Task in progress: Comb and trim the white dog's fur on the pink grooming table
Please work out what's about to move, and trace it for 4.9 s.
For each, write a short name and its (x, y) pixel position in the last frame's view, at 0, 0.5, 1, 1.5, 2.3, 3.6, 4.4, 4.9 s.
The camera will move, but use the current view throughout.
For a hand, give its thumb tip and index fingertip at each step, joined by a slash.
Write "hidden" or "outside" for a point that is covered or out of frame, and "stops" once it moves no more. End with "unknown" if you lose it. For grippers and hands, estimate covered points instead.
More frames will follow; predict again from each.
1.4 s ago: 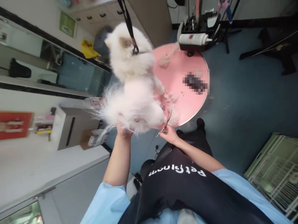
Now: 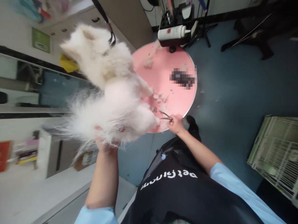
curved metal grooming scissors: (168, 118) (190, 89) (183, 107) (165, 124) (191, 90) stops
left hand: (95, 124)/(114, 118) (94, 124)/(111, 118) (98, 126)/(111, 125) (97, 125)/(111, 125) (95, 126)/(108, 119) (94, 125)/(109, 120) (97, 124)/(112, 124) (97, 125)/(110, 124)
right hand: (170, 120)/(167, 117) (196, 88)/(193, 81) (178, 117)/(179, 112) (166, 133)/(164, 130) (196, 87)/(192, 81) (197, 87)/(194, 79) stops

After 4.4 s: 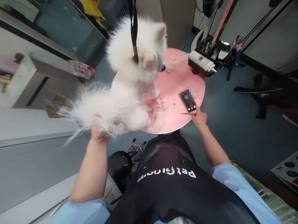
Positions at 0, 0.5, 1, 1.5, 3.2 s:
left hand: (97, 110)/(110, 112) (97, 111)/(108, 112) (96, 109)/(109, 111) (98, 111)/(109, 112) (90, 118)/(107, 115)

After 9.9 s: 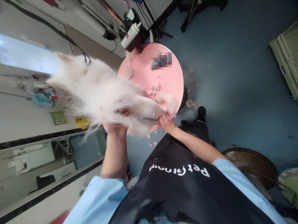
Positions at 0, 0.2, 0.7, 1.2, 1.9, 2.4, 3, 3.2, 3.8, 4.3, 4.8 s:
curved metal grooming scissors: (156, 119) (155, 118) (156, 119) (153, 138) (139, 126) (137, 127) (170, 124) (167, 120) (162, 120) (158, 120) (159, 120)
left hand: (100, 101)/(112, 101) (99, 102)/(111, 103) (99, 103)/(112, 99) (97, 101)/(111, 103) (104, 107)/(109, 107) (107, 105)/(111, 108) (96, 103)/(109, 106) (95, 102)/(110, 104) (90, 100)/(109, 101) (100, 101)/(109, 102) (92, 104)/(109, 105)
right hand: (160, 120)/(158, 118) (160, 119)/(157, 118) (161, 119)/(159, 118) (148, 136)/(150, 133) (129, 122)/(132, 125) (128, 122)/(133, 124) (166, 127)/(167, 131) (163, 126)/(163, 130) unknown

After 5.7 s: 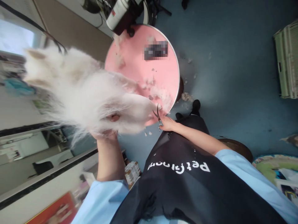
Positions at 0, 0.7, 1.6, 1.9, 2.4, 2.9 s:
curved metal grooming scissors: (159, 118) (158, 113) (149, 115) (150, 115) (151, 116) (151, 117)
right hand: (162, 125)/(157, 117) (157, 121)/(158, 120) (153, 122)/(151, 116) (154, 122)/(151, 116) (155, 124)/(152, 117) (153, 126)/(151, 122)

